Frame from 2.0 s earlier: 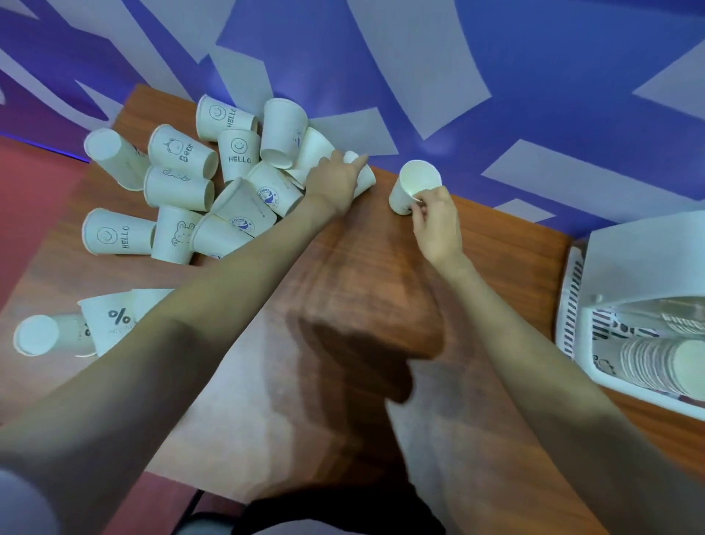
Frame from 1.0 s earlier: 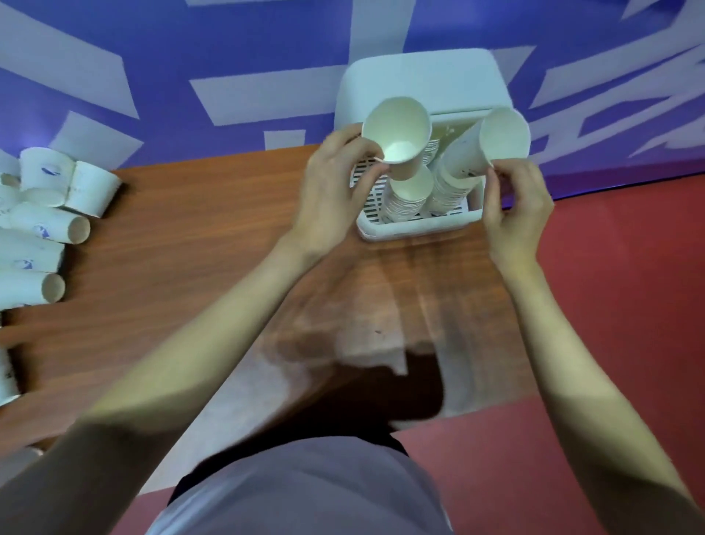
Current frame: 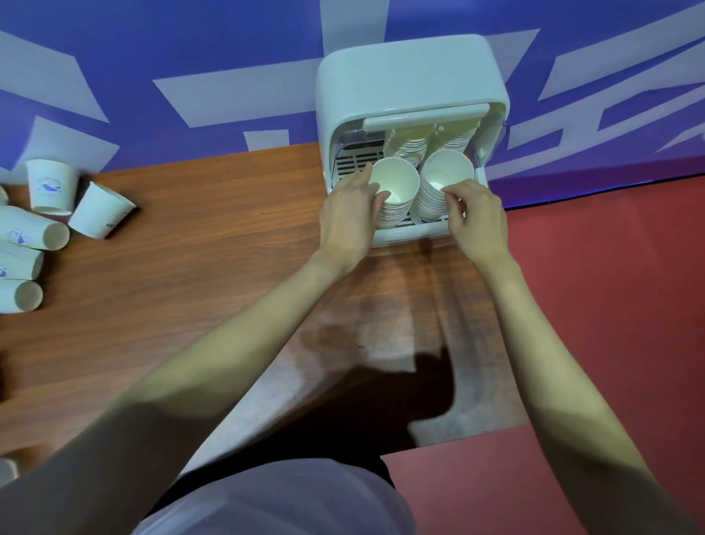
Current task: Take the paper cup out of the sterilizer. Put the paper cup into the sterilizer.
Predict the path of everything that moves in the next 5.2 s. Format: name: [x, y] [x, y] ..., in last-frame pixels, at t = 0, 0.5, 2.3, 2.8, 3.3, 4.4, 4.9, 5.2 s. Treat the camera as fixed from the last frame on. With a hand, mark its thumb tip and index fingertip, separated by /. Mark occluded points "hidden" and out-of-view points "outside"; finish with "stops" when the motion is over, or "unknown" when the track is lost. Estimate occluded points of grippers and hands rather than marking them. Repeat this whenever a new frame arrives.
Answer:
white paper cup: [446, 175] [448, 174] [461, 162] stops
stack of paper cups: [391, 203] [388, 199] [359, 161] stops
stack of paper cups: [434, 195] [440, 189] [454, 178] [459, 175] stops
HELLO smiley paper cup: [101, 210] [101, 210] [101, 210] [101, 210] [101, 210] [282, 250] [421, 241] [463, 206]
white printed paper cup: [18, 296] [18, 296] [18, 296] [18, 296] [18, 296] [131, 273] [318, 204] [383, 192]
left hand: [383, 190]/[371, 203] [403, 226]/[354, 187] [362, 213]/[343, 187] [182, 315]/[163, 293] outside [74, 298]/[80, 295] [287, 232]/[292, 224] [369, 207]/[369, 205]
right hand: [453, 196]/[445, 194] [434, 208]/[478, 171] [425, 210]/[481, 180] unknown

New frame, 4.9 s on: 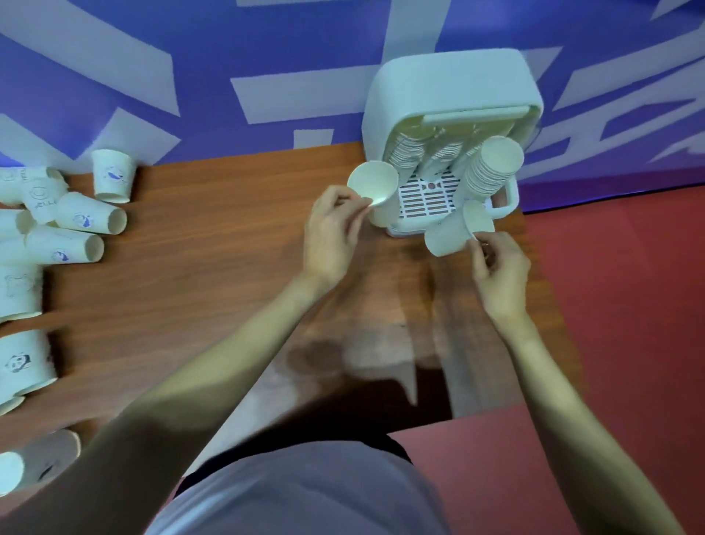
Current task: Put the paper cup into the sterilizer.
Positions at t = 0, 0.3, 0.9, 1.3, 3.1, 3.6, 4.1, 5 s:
HELLO smiley paper cup: [457, 229] [505, 194] [483, 169] [437, 186] hidden hidden hidden hidden
white printed paper cup: [376, 191] [427, 184] [427, 199] hidden hidden hidden hidden hidden
paper cup with blue whale print: [64, 246] [64, 246] [64, 246] [64, 246] [83, 242] [82, 267] [69, 275] [304, 240]
paper cup with blue whale print: [90, 214] [90, 214] [90, 214] [90, 214] [82, 214] [107, 226] [132, 239] [394, 189]
left hand: [362, 209]/[365, 203] [424, 193]/[421, 192] [425, 209]/[423, 201] [359, 219]/[358, 212] [44, 253]/[30, 229] [48, 276]/[37, 252] [38, 282]/[26, 262] [296, 254]/[303, 244]
right hand: [476, 242]/[470, 242] [521, 212]/[514, 208] [494, 191]/[487, 183] [442, 204]/[439, 198] [93, 221]/[65, 203] unknown

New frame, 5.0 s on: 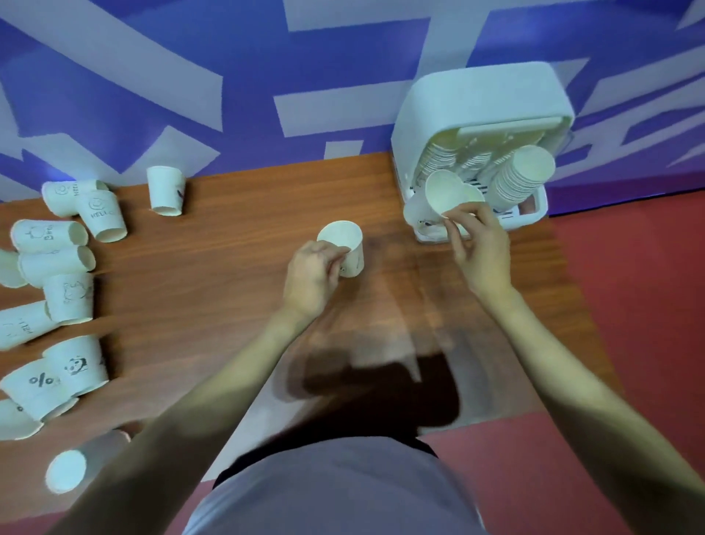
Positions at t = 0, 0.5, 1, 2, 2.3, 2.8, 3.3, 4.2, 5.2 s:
paper cup with blue whale print: [343, 247] [401, 213] [471, 164] [460, 197] [460, 197] [460, 197] [460, 197] [460, 197] hidden
paper cup with blue whale print: [434, 199] [481, 185] [469, 200] hidden hidden hidden hidden hidden hidden
paper cup with blue whale print: [166, 190] [166, 190] [166, 190] [166, 190] [166, 190] [166, 190] [147, 192] [252, 230] [477, 183]
HELLO smiley paper cup: [102, 215] [102, 215] [102, 215] [102, 215] [102, 215] [102, 215] [102, 214] [182, 241] [402, 180]
left hand: [339, 262]/[345, 252] [398, 229]/[405, 220] [467, 184]/[475, 178] [380, 241]/[377, 222] [262, 280]/[250, 259] [105, 255]/[94, 235] [85, 212]/[66, 188] [165, 246]/[173, 237] [382, 190]/[390, 185]
right hand: [450, 220]/[448, 217] [493, 209]/[486, 204] [479, 219]/[475, 206] [439, 276]/[440, 247] [341, 293]/[340, 258] [195, 254]/[189, 214] [147, 199]/[136, 168] [261, 235]/[261, 233] [483, 199]/[476, 193]

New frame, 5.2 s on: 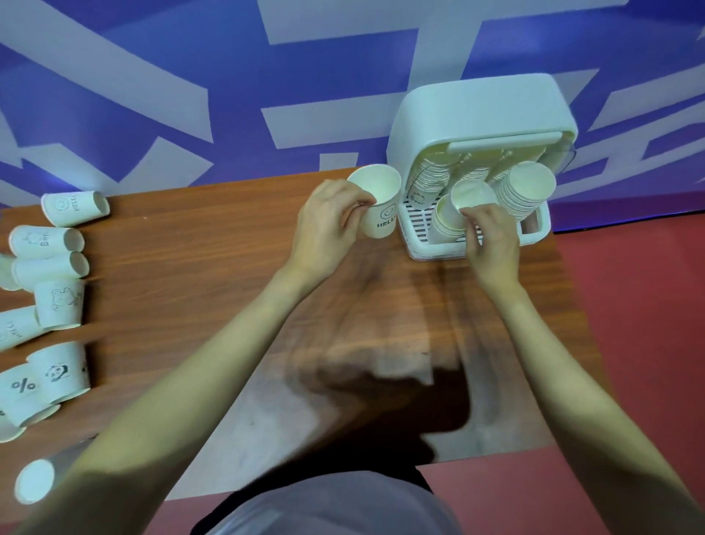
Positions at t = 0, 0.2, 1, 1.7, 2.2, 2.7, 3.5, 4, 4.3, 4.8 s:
paper cup with blue whale print: [470, 201] [459, 211] hidden hidden hidden hidden hidden hidden hidden hidden
HELLO smiley paper cup: [377, 200] [412, 171] [467, 206] [451, 213] [451, 213] [451, 213] [451, 213] [451, 213] [451, 213] hidden
paper cup with blue print: [64, 471] [64, 471] [64, 471] [64, 471] [64, 471] [67, 454] [178, 358] [217, 331] [300, 291] [494, 248]
panda paper cup: [60, 372] [60, 372] [60, 372] [60, 372] [60, 372] [60, 372] [89, 375] [154, 340] [232, 310] [435, 191]
left hand: [359, 208]/[368, 203] [391, 184]/[401, 180] [447, 221]/[454, 212] [157, 378]/[149, 346] outside outside [46, 378]/[62, 357] [117, 361]/[124, 350] [203, 324]/[211, 315] [416, 216]/[420, 209]
right hand: [474, 218]/[467, 212] [467, 232]/[456, 225] [469, 282]/[475, 260] [264, 363]/[268, 326] unknown

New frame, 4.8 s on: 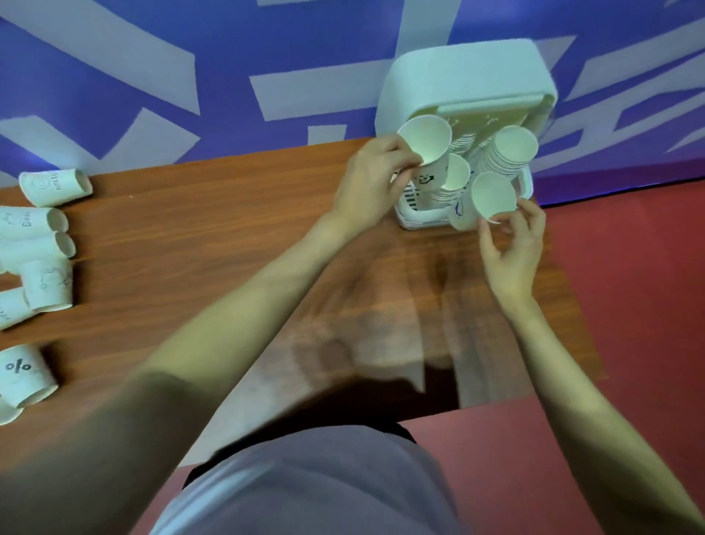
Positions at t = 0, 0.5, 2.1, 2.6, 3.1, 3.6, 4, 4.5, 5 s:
paper cup with blue print: [484, 201] [514, 195] [431, 173] [431, 173] [431, 173] [431, 173] [431, 173] [431, 173] hidden
panda paper cup: [426, 149] [459, 161] hidden hidden hidden hidden hidden hidden hidden
paper cup with percent sign: [24, 375] [24, 375] [24, 375] [24, 375] [33, 366] [128, 291] [191, 281] [358, 219] [475, 144]
paper cup with percent sign: outside outside outside outside outside [91, 334] [133, 330] [250, 250] [362, 175]
left hand: [409, 172]/[413, 166] [452, 166]/[447, 171] [118, 335]/[110, 309] outside outside [83, 357]/[51, 327] [127, 346]/[111, 314] [258, 276]/[221, 224] [373, 195]/[349, 151]
right hand: [483, 222]/[491, 223] [512, 217]/[519, 219] [206, 319]/[206, 278] unknown

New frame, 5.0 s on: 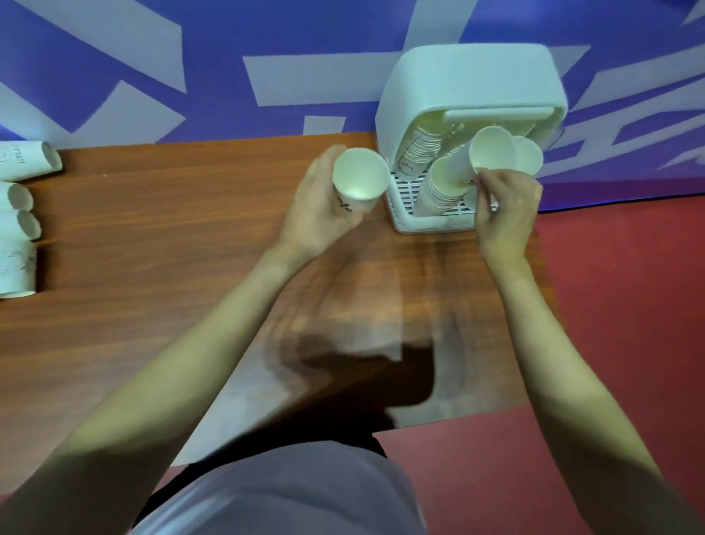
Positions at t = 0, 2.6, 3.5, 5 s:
HELLO smiley paper cup: outside outside outside [424, 123]
paper cup with animal drawing: [16, 268] [16, 268] [101, 289] [458, 170]
left hand: [371, 203]/[349, 153] outside outside [416, 129]/[416, 128]
right hand: [485, 183]/[478, 175] outside [90, 282]/[91, 282] [454, 196]/[456, 180]

